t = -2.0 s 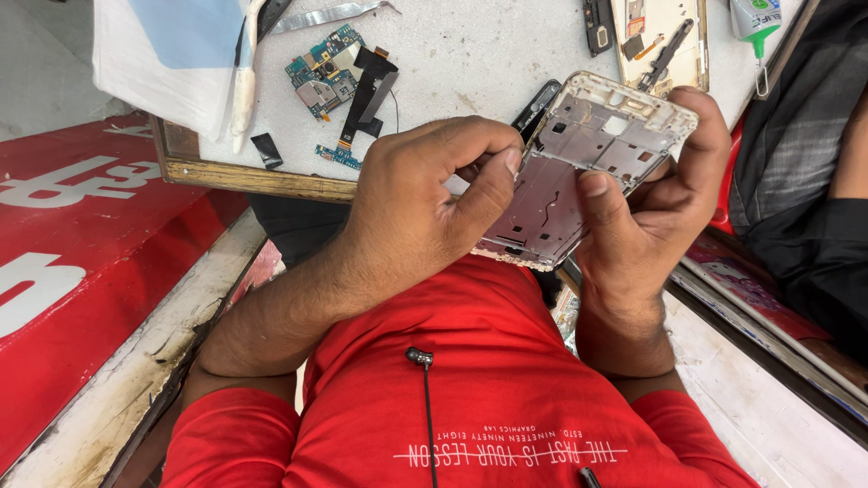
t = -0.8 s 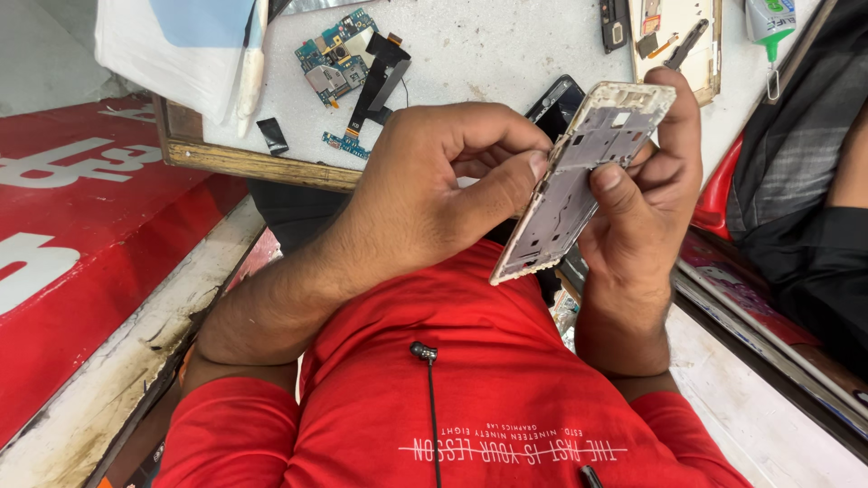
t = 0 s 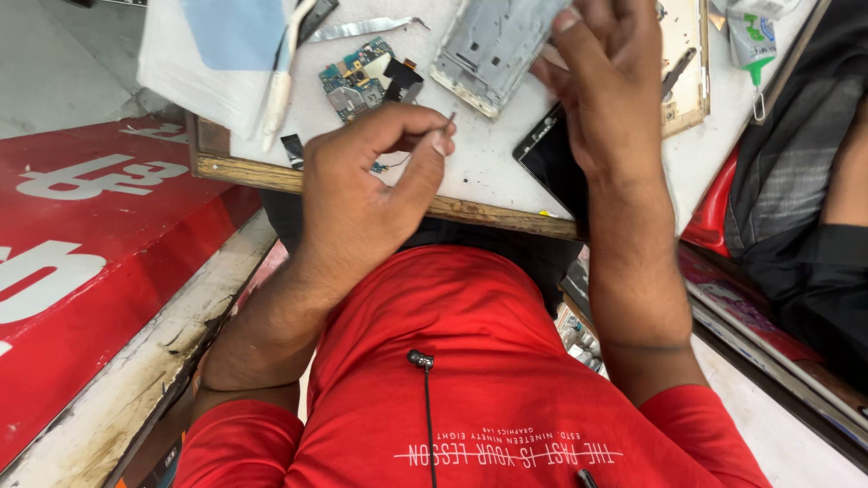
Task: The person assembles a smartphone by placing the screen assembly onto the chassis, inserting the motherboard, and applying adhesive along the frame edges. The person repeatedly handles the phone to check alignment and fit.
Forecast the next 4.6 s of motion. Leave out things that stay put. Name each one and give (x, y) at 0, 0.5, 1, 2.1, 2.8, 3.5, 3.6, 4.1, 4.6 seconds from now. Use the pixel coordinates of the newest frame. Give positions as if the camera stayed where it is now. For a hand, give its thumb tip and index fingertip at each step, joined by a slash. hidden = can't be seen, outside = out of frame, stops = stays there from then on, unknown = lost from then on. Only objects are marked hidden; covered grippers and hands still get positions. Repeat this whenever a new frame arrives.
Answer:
silver phone chassis: (499, 30) (501, 55) stops
black phone screen assembly: (556, 160) (556, 160) (556, 160) (677, 169) (629, 193) (626, 208) (618, 206) (603, 213) (570, 210)
teal phone motherboard: (358, 79) (358, 79) (358, 79) (358, 79) (364, 82) (317, 101) (337, 96) (370, 108) (407, 153)
tiny thin button flex strip: (449, 121) (523, 182) (513, 181) (471, 173) stops
black ribbon cable with small teal board: (399, 87) (399, 87) (399, 87) (399, 87) (399, 87) (389, 142) (389, 142) (392, 129) (383, 109)
left hand: (441, 138)/(444, 128) (512, 203)/(516, 183) (500, 189)/(512, 193) (299, 100)/(291, 94) (367, 119)/(343, 33) (298, 102)/(297, 67) (314, 96)/(322, 52) (340, 98)/(354, 67) (386, 136)/(387, 104)
right hand: (565, 26)/outside (530, 185)/(531, 169) (574, 152)/(567, 141) (684, 198)/(673, 150) (688, 177)/(612, 120) (691, 193)/(633, 115) (682, 193)/(627, 116) (667, 188)/(627, 115) (635, 176)/(581, 103)

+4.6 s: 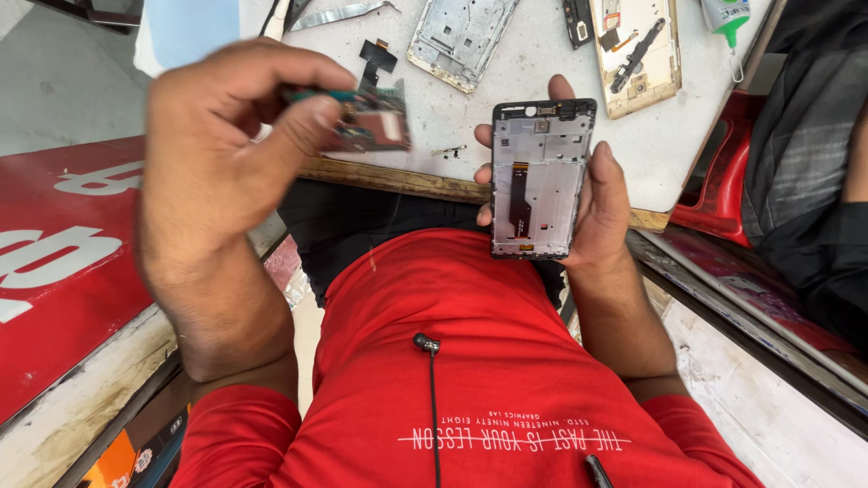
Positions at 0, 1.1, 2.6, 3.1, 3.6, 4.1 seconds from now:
black phone screen assembly: (538, 179) (510, 188) (510, 196) (509, 196) (513, 195) (517, 199)
teal phone motherboard: (353, 118) (513, 140) (513, 147) (516, 152) stops
left hand: (338, 107)/(337, 76) (512, 128)/(516, 109) (483, 134)/(471, 120) (484, 150)/(486, 128) (487, 139)/(484, 121) (501, 160)/(496, 128)
right hand: (608, 143)/(554, 78) (583, 150)/(537, 96) (570, 160)/(534, 124) (564, 158)/(529, 129) (574, 155)/(535, 128) (585, 161)/(548, 134)

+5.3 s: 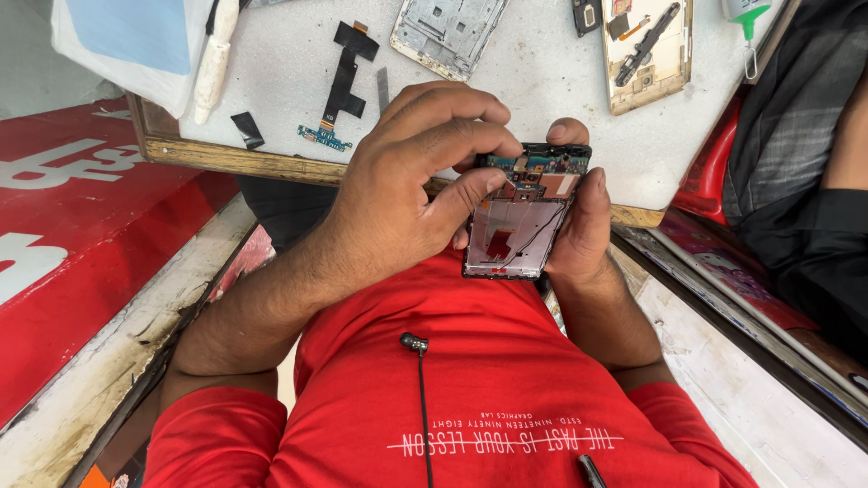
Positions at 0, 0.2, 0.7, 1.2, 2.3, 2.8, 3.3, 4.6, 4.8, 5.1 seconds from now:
black phone screen assembly: (522, 211) (523, 213) (523, 214) (527, 207) (529, 136) (581, 153) (559, 143) (557, 156) (556, 158) (553, 163)
left hand: (503, 179)/(506, 147) (501, 175)/(506, 149) (500, 169)/(510, 152) (513, 161)/(506, 130) (496, 170)/(508, 112) (471, 142)/(501, 99) (461, 137)/(487, 89) (525, 132)/(541, 77) (531, 131)/(541, 76) (528, 115)/(539, 76)
right hand: (604, 167)/(550, 141) (603, 176)/(548, 143) (597, 180)/(549, 145) (563, 204)/(562, 138) (490, 162)/(531, 114) (636, 168)/(702, 85) (683, 164)/(670, 134) (635, 133)/(512, 118) (633, 144)/(515, 121) (619, 156)/(512, 125)

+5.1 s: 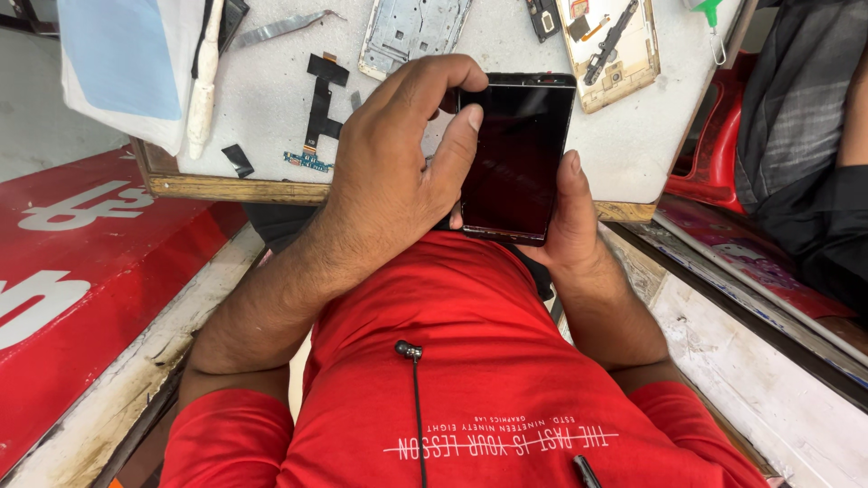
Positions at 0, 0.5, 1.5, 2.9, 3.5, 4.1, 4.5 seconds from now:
black phone screen assembly: (513, 159) (546, 117) (554, 112) (563, 125) (574, 114) (581, 130) (575, 165)
left hand: (478, 114)/(481, 77) (541, 223)/(492, 69) (520, 223)/(486, 71) (540, 229)/(491, 85) (543, 221)/(519, 116) (530, 201)/(519, 134) (539, 186)/(539, 82)
right hand: (578, 146)/(478, 127) (581, 149)/(577, 59) (573, 166)/(639, 43) (584, 186)/(585, 71) (586, 165)/(601, 61) (627, 180)/(576, 83) (644, 202)/(586, 108)

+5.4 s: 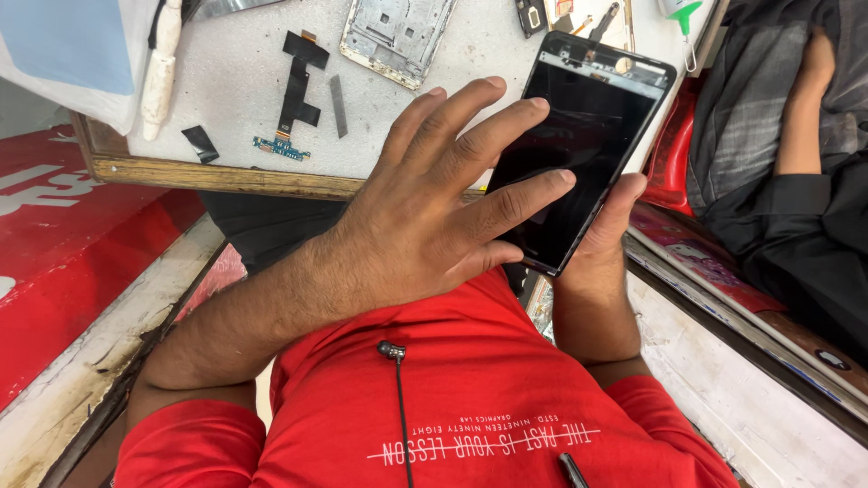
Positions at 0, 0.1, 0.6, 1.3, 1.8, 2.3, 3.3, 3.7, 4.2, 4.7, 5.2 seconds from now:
black phone screen assembly: (575, 155) (574, 156) (591, 163) (499, 115) (418, 86) (531, 129) (549, 135) (556, 133) (568, 146) (570, 150) (579, 143)
teal phone motherboard: hidden hidden hidden (563, 82) (515, 94) (507, 84) stops
left hand: (518, 275)/(571, 187) (512, 289)/(565, 200) (525, 279)/(558, 189) (508, 217)/(477, 84) (443, 201)/(396, 62) (531, 247)/(512, 101) (520, 236)/(475, 97) (532, 250)/(494, 102) (539, 257)/(548, 141) (537, 252)/(553, 144) (550, 258)/(570, 143)
right hand: (659, 170)/(557, 106) (656, 177)/(548, 104) (692, 162)/(567, 92) (582, 102)/(559, 51) (487, 114)/(526, 41) (537, 161)/(594, 13) (584, 182)/(651, 39) (588, 183)/(647, 35) (600, 211)/(670, 23) (614, 216)/(683, 24) (637, 205)/(692, 47)

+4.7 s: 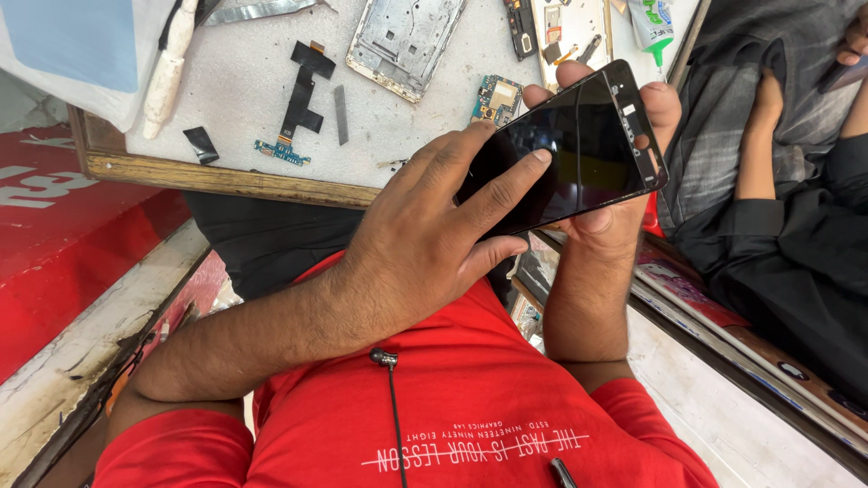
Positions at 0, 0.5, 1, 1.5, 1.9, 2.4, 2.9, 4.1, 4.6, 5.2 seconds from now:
black phone screen assembly: (559, 159) (567, 153) (546, 156) (529, 109) (520, 122) (518, 152) (522, 188) (504, 199) (501, 192) (507, 160)
left hand: (525, 257)/(544, 153) (537, 262)/(560, 152) (499, 175)/(502, 62) (480, 150)/(459, 49) (471, 165)/(474, 125) (473, 190)/(475, 161) (484, 212)/(490, 183) (492, 123)/(448, 22) (472, 153)/(460, 107) (479, 178)/(468, 172)
right hand: (601, 219)/(660, 49) (619, 211)/(666, 71) (617, 185)/(610, 76) (521, 186)/(526, 149) (518, 195)/(523, 157) (537, 183)/(536, 160) (568, 167)/(561, 172) (542, 168)/(543, 171) (549, 170)/(550, 169) (535, 163)/(539, 150)

